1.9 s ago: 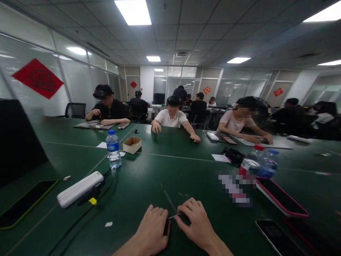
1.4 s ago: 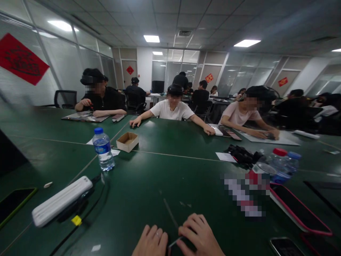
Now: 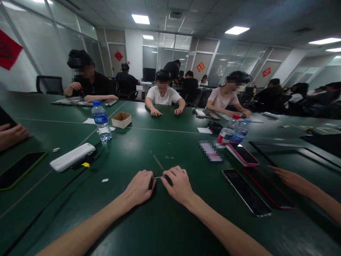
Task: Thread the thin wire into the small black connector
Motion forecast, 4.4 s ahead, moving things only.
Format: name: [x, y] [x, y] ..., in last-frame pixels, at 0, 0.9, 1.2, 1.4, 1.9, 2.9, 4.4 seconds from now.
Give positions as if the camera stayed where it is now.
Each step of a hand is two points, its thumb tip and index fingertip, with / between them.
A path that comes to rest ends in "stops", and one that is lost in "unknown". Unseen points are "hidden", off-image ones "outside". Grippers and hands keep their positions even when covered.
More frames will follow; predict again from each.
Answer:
small black connector: [151, 183] [145, 193] [145, 195] [145, 190] [152, 179] stops
thin metal wire tool with black handle: [165, 178] [162, 184] [162, 186] [162, 183] [167, 178] stops
left hand: [154, 181]/[152, 183] [151, 188]/[148, 191] [151, 194]/[148, 193] [151, 193]/[149, 190] [157, 180]/[155, 177] stops
right hand: [163, 178]/[163, 177] [160, 183]/[160, 183] [159, 187]/[160, 184] [159, 187]/[160, 183] [165, 178]/[166, 176] stops

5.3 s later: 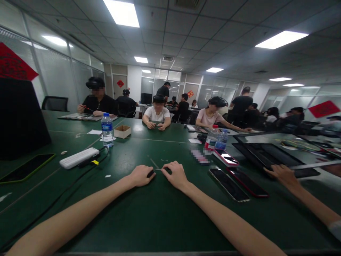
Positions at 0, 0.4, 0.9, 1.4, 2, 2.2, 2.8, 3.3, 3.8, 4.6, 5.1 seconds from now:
thin metal wire tool with black handle: [165, 169] [163, 170] [163, 170] [162, 171] [162, 171] [162, 171] [162, 171] [163, 171] [162, 171] [155, 182] [162, 170]
right hand: [163, 168]/[163, 169] [162, 169]/[162, 169] [162, 171]/[162, 170] [160, 173]/[160, 170] [161, 171]/[161, 170] [161, 170]/[161, 171] [161, 170]/[161, 171] [161, 170]/[161, 171] [161, 170]/[161, 171] [154, 180]/[155, 180] [161, 171]/[161, 171]

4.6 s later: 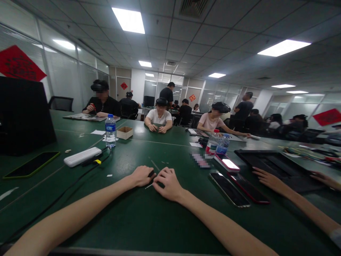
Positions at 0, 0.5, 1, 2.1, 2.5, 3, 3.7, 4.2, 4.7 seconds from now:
thin metal wire tool with black handle: [156, 183] [163, 172] stops
right hand: [154, 181]/[155, 181] [161, 172]/[162, 173] stops

